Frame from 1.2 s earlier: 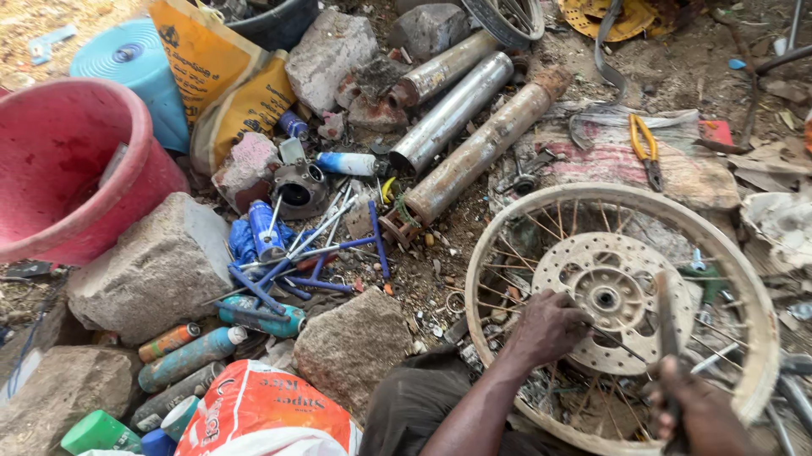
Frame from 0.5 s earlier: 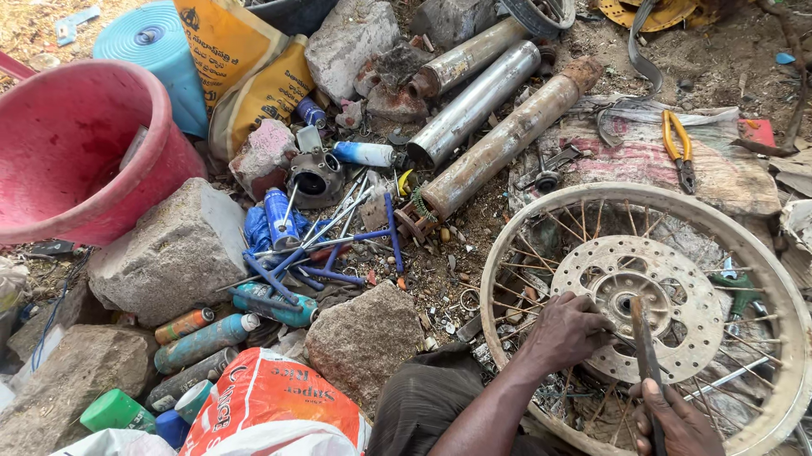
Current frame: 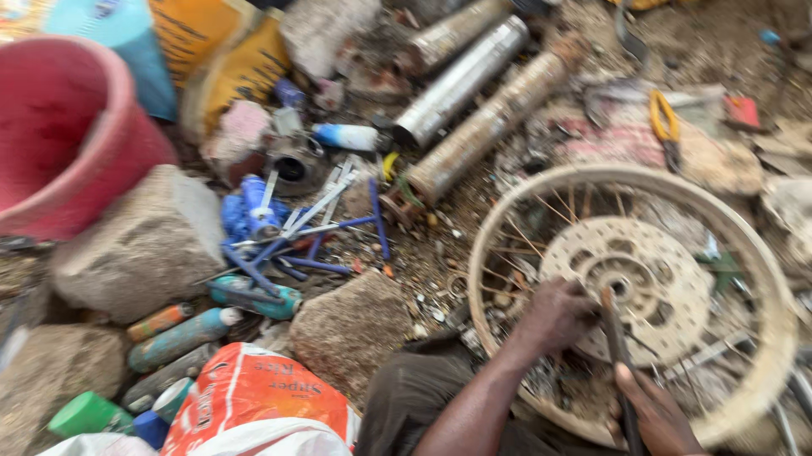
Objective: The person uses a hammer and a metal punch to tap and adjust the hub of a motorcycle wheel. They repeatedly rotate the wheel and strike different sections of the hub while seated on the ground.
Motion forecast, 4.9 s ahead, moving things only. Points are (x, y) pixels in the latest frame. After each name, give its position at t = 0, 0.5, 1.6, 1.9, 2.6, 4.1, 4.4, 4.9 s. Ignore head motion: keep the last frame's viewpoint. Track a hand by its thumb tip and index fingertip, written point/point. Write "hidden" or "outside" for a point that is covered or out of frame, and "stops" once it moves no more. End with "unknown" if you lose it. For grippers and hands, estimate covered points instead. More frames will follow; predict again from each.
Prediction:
rusty flat metal bar: (620, 361) (646, 369) (637, 400) (630, 412) (612, 388) (611, 382) (620, 382) (610, 377)
thin dark hex key: (634, 339) (616, 329) (626, 339) (637, 347) (625, 343) (628, 342) (633, 345) (628, 337)
left hand: (619, 319)/(617, 303) (608, 328)/(606, 313) (601, 330)/(598, 322) (596, 329)/(593, 322) (576, 328)/(575, 318) (587, 330)/(585, 322) (588, 329)/(587, 319) (598, 319)/(595, 312)
right hand: (621, 366)/(608, 385) (641, 380)/(619, 391) (634, 393)/(620, 419) (621, 390)/(611, 417) (599, 390)/(594, 415) (604, 391)/(599, 418) (613, 394)/(601, 418) (608, 381)/(602, 406)

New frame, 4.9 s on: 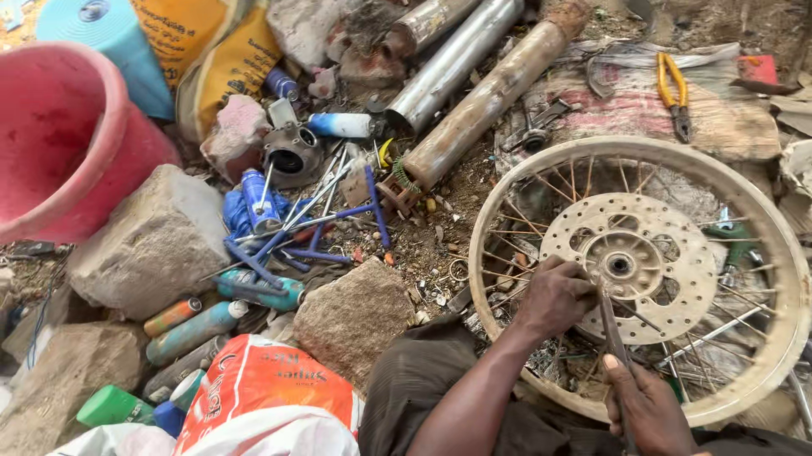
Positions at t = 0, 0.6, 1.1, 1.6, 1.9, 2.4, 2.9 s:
rusty flat metal bar: (617, 355) outside outside stops
L-shaped steel socket wrench: (802, 403) (802, 403) (793, 407) (784, 411) outside (734, 351) (730, 354)
left hand: (604, 297)/(601, 290) (598, 324)/(596, 301) (584, 326)/(579, 306) (539, 253)/(538, 248) (597, 293)/(599, 280) (592, 305)/(610, 297) (603, 309)/(613, 297)
right hand: (616, 358)/(610, 383) outside (760, 364)/(753, 337) (803, 371)/(805, 362) outside (786, 339)/(803, 330) (791, 340)/(800, 337)

